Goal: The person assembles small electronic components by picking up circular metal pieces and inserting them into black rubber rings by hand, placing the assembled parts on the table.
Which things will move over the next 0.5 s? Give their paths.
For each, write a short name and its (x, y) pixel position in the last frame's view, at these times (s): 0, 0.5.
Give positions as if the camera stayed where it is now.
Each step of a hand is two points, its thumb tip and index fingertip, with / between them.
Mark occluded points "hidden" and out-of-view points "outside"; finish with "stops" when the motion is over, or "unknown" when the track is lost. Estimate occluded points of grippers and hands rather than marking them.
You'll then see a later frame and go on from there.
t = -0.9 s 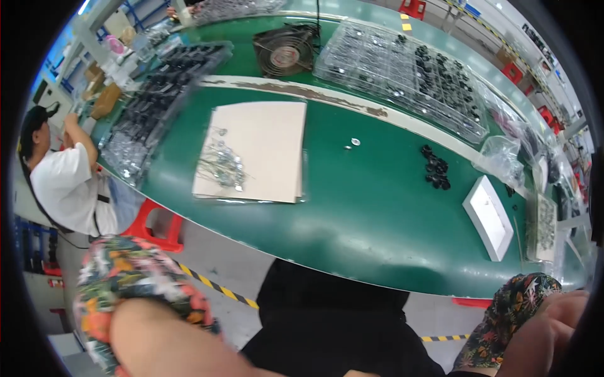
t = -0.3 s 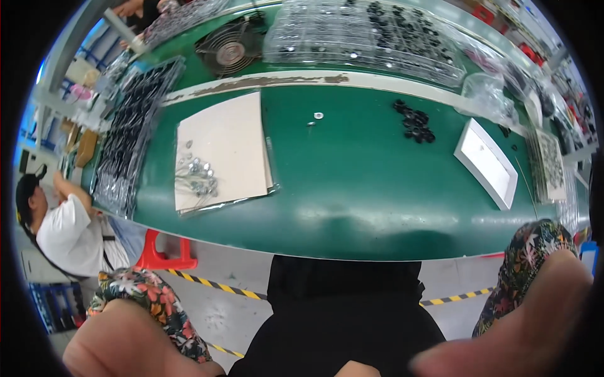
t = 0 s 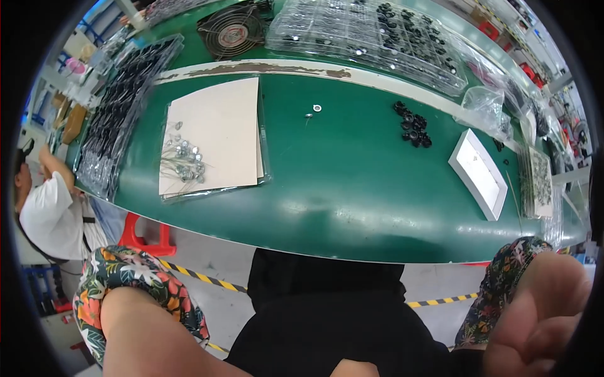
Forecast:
left hand: outside outside/(492, 370)
right hand: outside/(324, 366) (483, 339)/(487, 326)

